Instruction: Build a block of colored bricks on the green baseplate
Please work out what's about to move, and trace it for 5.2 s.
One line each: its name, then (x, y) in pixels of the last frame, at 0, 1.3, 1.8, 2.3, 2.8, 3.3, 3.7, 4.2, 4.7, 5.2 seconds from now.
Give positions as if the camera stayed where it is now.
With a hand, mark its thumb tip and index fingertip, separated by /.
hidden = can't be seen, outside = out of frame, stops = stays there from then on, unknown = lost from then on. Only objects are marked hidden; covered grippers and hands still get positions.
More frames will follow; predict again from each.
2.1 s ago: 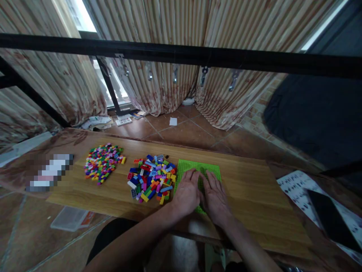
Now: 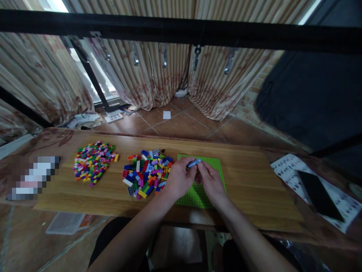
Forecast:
long light blue brick: (194, 162) (193, 161) (192, 161) (184, 157) hidden hidden hidden hidden hidden hidden
small red brick: hidden (198, 165) (196, 166) (185, 163) hidden hidden hidden hidden hidden hidden
white and brown brick piece: hidden (204, 172) (205, 173) (201, 170) (197, 173) (193, 177) (193, 172) (195, 173) (196, 174) hidden
small orange brick: hidden hidden hidden (204, 172) (195, 181) (189, 179) (190, 173) (189, 175) (169, 165) hidden
left hand: (195, 166)/(199, 161) (198, 165)/(195, 165) (197, 165)/(194, 166) (186, 160)/(186, 162) (144, 169)/(150, 166) (186, 179)/(193, 170) (193, 177)/(200, 174) (195, 178)/(195, 168) (173, 171)/(175, 168) (149, 181)/(159, 178)
right hand: (198, 163)/(193, 168) (192, 170)/(193, 162) (192, 172)/(192, 163) (199, 164)/(197, 163) (190, 173)/(189, 169) (194, 172)/(188, 168) (195, 171)/(192, 167) (190, 172)/(190, 174) (195, 168)/(193, 172) (172, 181)/(170, 176)

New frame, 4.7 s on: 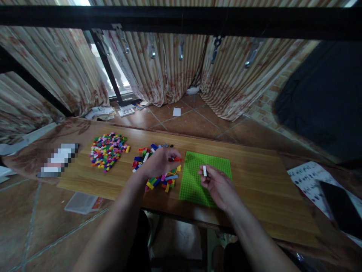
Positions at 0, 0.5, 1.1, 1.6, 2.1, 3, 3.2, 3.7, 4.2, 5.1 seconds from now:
left hand: (181, 166)/(183, 163) (157, 174)/(166, 171) (154, 185)/(151, 180) (154, 181)/(149, 181) (161, 175)/(156, 178) (211, 171)/(209, 172) (211, 170)/(210, 170) (200, 161)/(203, 169) (198, 160)/(200, 169) (205, 161)/(208, 170)
right hand: (204, 165)/(201, 169) (179, 176)/(177, 171) (185, 176)/(181, 173) (184, 180)/(179, 171) (198, 182)/(191, 173) (208, 161)/(202, 166) (209, 160)/(203, 167) (211, 159)/(205, 168) (208, 162)/(202, 170) (208, 161)/(205, 167)

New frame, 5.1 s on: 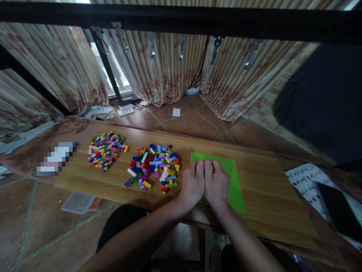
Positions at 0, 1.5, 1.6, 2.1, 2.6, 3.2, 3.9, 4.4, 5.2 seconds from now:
orange, red and green brick stack: hidden (210, 165) (209, 165) (208, 164) (186, 175) (181, 176) hidden hidden hidden
left hand: (203, 162)/(206, 171) (213, 170)/(211, 174) (211, 170)/(210, 174) (206, 167)/(204, 170) (166, 164)/(165, 167) (159, 174)/(158, 175) (154, 165)/(155, 162) (126, 178)/(122, 171) (142, 193)/(134, 175)
right hand: (207, 162)/(203, 168) (214, 160)/(209, 169) (214, 160)/(208, 169) (211, 160)/(207, 168) (187, 170)/(186, 175) (177, 174)/(178, 172) (184, 173)/(181, 166) (183, 175)/(179, 169) (182, 186)/(178, 175)

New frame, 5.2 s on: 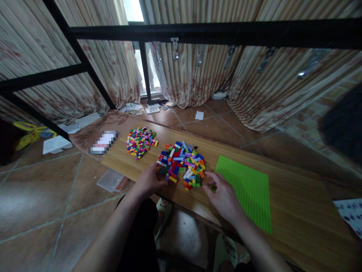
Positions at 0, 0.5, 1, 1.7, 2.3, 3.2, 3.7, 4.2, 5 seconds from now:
small purple brick: hidden hidden hidden hidden hidden hidden (218, 164) (225, 165) (213, 174)
left hand: (168, 183)/(162, 166) (166, 178)/(163, 161) (170, 180)/(170, 164) (167, 180)/(167, 170) (172, 176)/(170, 166) (185, 153)/(186, 153) (216, 164)/(218, 165) (227, 165)/(227, 167) (188, 165)/(191, 168)
right hand: (205, 186)/(203, 175) (201, 182)/(198, 178) (181, 185)/(177, 178) (190, 184)/(187, 182) (212, 183)/(210, 182) (238, 194)/(227, 187) (223, 167)/(221, 160) (232, 163)/(230, 163) (208, 174)/(204, 172)

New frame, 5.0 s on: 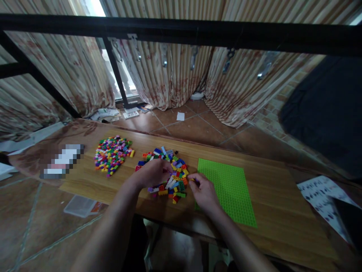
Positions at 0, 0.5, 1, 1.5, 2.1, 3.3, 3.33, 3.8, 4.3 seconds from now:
left hand: (168, 176)/(171, 178) (171, 176)/(175, 174) (175, 176)/(179, 175) (195, 176)/(197, 178) (181, 170)/(187, 171) (173, 165)/(176, 161) (173, 164)/(176, 160) (175, 165)/(177, 166) (171, 161)/(175, 160)
right hand: (190, 182)/(186, 179) (190, 183)/(186, 174) (195, 181)/(191, 175) (196, 174)/(194, 173) (195, 175)/(195, 174) (191, 181)/(187, 177) (191, 181)/(186, 177) (191, 180)/(187, 175) (200, 181)/(194, 175)

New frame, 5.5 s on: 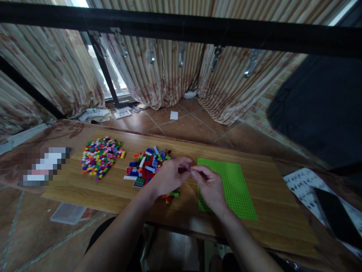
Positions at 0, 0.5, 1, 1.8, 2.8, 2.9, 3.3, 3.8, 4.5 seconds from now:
small yellow brick: hidden (200, 166) hidden hidden (196, 171) (198, 168) (200, 171) (188, 179) hidden
left hand: (190, 174)/(194, 164) (188, 168)/(190, 166) (155, 168)/(158, 169) (166, 166)/(167, 161) (197, 168)/(195, 170) (201, 166)/(198, 172) (202, 164)/(205, 169) (158, 167)/(156, 169) (164, 166)/(165, 166)
right hand: (192, 172)/(189, 171) (200, 167)/(200, 167) (182, 180)/(179, 179) (185, 179)/(181, 178) (192, 172)/(192, 170) (195, 171)/(195, 169) (202, 169)/(203, 168) (185, 180)/(186, 177) (183, 180)/(182, 177)

